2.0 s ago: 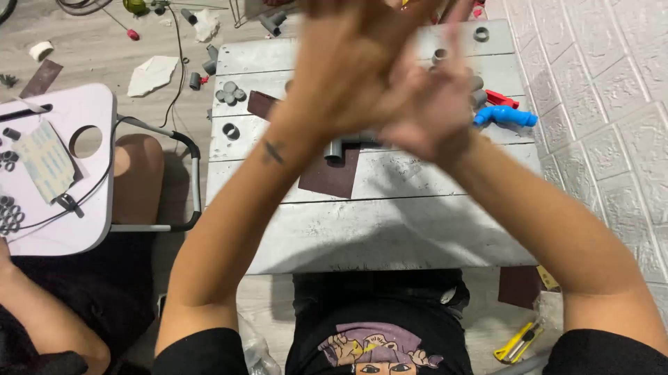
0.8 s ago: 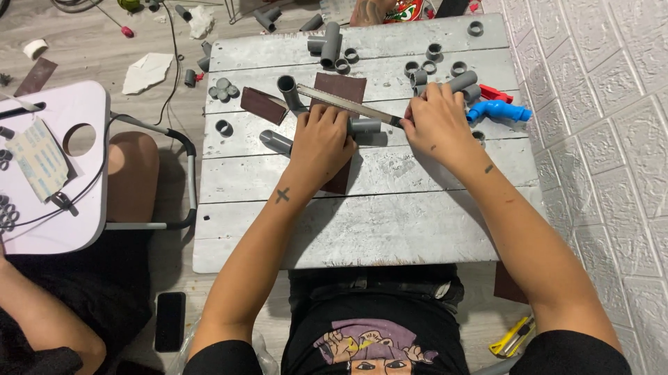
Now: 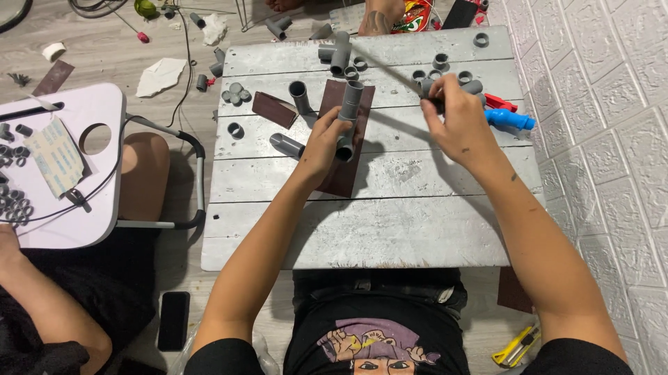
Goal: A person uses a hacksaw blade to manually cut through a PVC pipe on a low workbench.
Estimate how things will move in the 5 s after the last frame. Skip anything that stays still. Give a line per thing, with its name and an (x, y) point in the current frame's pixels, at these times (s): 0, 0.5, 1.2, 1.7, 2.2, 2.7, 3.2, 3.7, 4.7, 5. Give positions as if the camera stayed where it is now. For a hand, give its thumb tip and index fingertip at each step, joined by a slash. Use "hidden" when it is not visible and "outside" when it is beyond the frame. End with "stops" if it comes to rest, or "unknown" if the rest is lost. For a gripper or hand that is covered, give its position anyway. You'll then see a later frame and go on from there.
hacksaw blade: (389, 71) (340, 88) (345, 102) (374, 93) (376, 93) (336, 105) (321, 110) (320, 110) (346, 103) (376, 95)
grey PVC pipe with tee fitting: (349, 120) (351, 124) (340, 118) (312, 107) (311, 107) (350, 124) (363, 128) (360, 127) (332, 119) (318, 112)
left hand: (351, 124)/(362, 119) (357, 124)/(366, 129) (348, 119)/(354, 114) (321, 108)/(331, 104) (318, 106)/(327, 107) (358, 126)/(365, 129) (371, 140)/(372, 140) (372, 145)/(372, 146) (351, 132)/(351, 126) (336, 121)/(328, 121)
right hand: (424, 102)/(432, 95) (409, 115)/(406, 114) (412, 109)/(403, 105) (438, 100)/(428, 94) (440, 99)/(432, 95) (402, 116)/(396, 112) (388, 120)/(381, 114) (388, 119)/(383, 114) (413, 106)/(410, 103) (446, 97)/(434, 89)

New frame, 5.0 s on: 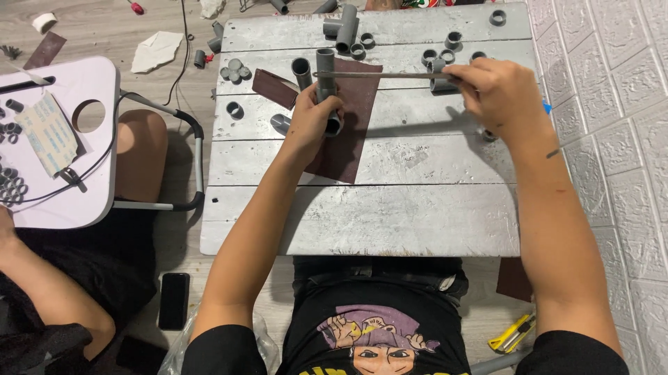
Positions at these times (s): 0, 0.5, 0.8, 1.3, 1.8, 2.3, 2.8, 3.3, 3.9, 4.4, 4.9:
hacksaw blade: (384, 75) (354, 87) (327, 94) (325, 97) (319, 93) (386, 73) (359, 85) (326, 97) (327, 95) (322, 93) (335, 90)
grey PVC pipe with tee fitting: (328, 91) (348, 102) (364, 110) (367, 113) (369, 109) (327, 89) (348, 101) (367, 109) (370, 110) (366, 108) (362, 104)
left hand: (341, 102)/(333, 102) (359, 115)/(358, 104) (376, 128)/(378, 116) (375, 126)/(375, 110) (381, 123)/(379, 109) (342, 100)/(339, 95) (360, 111)/(359, 101) (380, 121)/(374, 116) (383, 118)/(379, 109) (381, 117)/(380, 109) (376, 117)/(373, 112)
right hand: (459, 79)/(447, 70) (422, 90)/(417, 86) (405, 95)/(401, 94) (396, 98)/(393, 95) (395, 93)/(391, 92) (463, 70)/(452, 67) (428, 80)/(425, 78) (407, 89)/(401, 89) (401, 94)/(399, 90) (399, 93)/(396, 91) (406, 90)/(402, 87)

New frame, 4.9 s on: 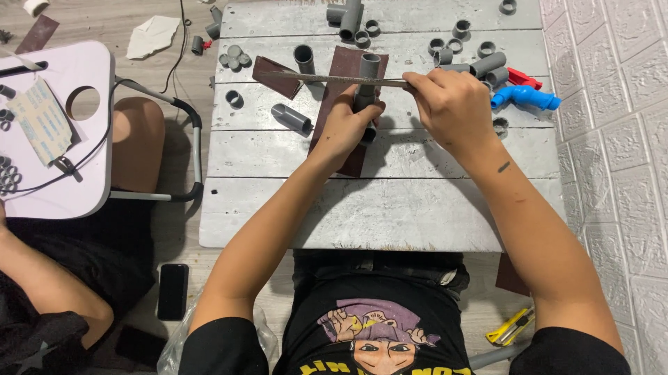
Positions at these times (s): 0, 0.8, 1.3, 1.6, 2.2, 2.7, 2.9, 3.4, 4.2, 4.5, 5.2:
hacksaw blade: (338, 79) (360, 74) (387, 69) (367, 74) (336, 86) (343, 78) (369, 69) (385, 67) (334, 78) stops
grey PVC pipe with tee fitting: (366, 95) (353, 90) (350, 88) (354, 91) (370, 99) (363, 94) (345, 87) (349, 86) (369, 98) stops
left hand: (380, 108)/(377, 103) (368, 103)/(365, 90) (367, 101)/(362, 92) (368, 103)/(366, 93) (384, 110)/(380, 104) (378, 106)/(374, 96) (359, 98)/(359, 87) (365, 96)/(361, 88) (383, 111)/(380, 103) stops
right hand: (412, 81)/(408, 77) (442, 71)/(432, 67) (471, 68)/(453, 61) (443, 70)/(436, 67) (416, 81)/(408, 78) (414, 76)/(413, 74) (440, 67)/(435, 67) (463, 63)/(453, 61) (411, 84)/(409, 83) stops

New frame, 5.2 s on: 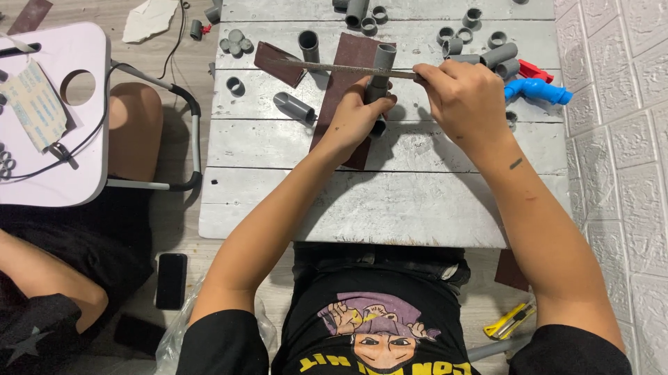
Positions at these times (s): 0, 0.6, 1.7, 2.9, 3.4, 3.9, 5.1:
hacksaw blade: (344, 68) (344, 68) (347, 69) (355, 81) (363, 88) (374, 99) (400, 30)
left hand: (392, 101)/(389, 95) (392, 99)/(388, 96) (394, 98)/(390, 97) (399, 104)/(396, 106) (401, 106)/(389, 120) (400, 110)/(398, 106) (391, 104)/(393, 99)
right hand: (423, 73)/(419, 69) (423, 73)/(419, 69) (434, 68)/(419, 64) (446, 68)/(423, 60) (454, 67)/(430, 58) (459, 62)/(435, 56) (485, 48)/(471, 38)

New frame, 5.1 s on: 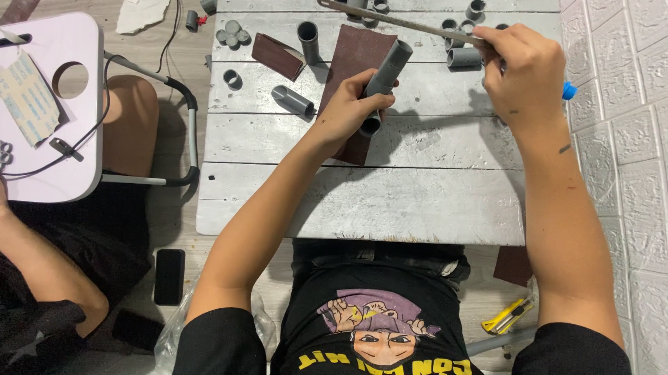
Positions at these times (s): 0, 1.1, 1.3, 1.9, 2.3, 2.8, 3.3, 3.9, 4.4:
hacksaw blade: (402, 22) (368, 36) (338, 79) (357, 46) (370, 34) (372, 41) (342, 95) (357, 63) (362, 57)
grey PVC pipe with tee fitting: (382, 85) (370, 84) (368, 84) (370, 82) (368, 82) (366, 89) (372, 85) (372, 84) (364, 77)
left hand: (392, 98)/(394, 93) (384, 92)/(386, 82) (383, 97)/(387, 88) (385, 94)/(387, 84) (384, 92)/(385, 81) (383, 97)/(380, 90) (391, 99)/(389, 89) (387, 97)/(390, 87) (383, 86)/(379, 86)
right hand: (489, 41)/(475, 31) (443, 84)/(426, 63) (424, 99)/(409, 84) (456, 77)/(433, 55) (451, 79)/(430, 63) (427, 97)/(413, 80) (433, 98)/(408, 89) (449, 76)/(430, 66) (448, 77)/(436, 62)

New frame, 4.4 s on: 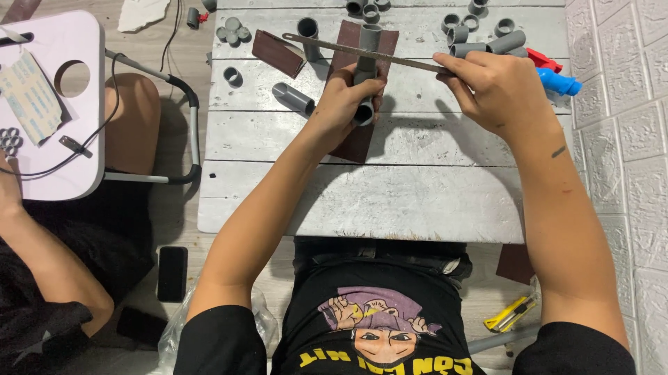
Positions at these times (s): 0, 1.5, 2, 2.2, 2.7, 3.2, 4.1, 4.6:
hacksaw blade: (363, 53) (351, 58) (348, 61) (346, 61) (355, 48) (384, 47) (371, 53) (370, 52)
grey PVC pipe with tee fitting: (365, 74) (371, 81) (370, 82) (370, 84) (358, 70) (339, 59) (353, 68) (354, 67)
left hand: (384, 83)/(381, 82) (385, 97)/(379, 95) (385, 99)/(382, 95) (385, 99)/(383, 95) (374, 85)/(372, 75) (358, 68)/(349, 68) (367, 83)/(367, 77) (369, 81)/(367, 79)
right hand: (450, 73)/(438, 58) (435, 81)/(423, 69) (439, 83)/(424, 73) (439, 85)/(424, 77) (448, 79)/(433, 65) (480, 65)/(459, 55) (462, 70)/(444, 60) (462, 69)/(444, 59)

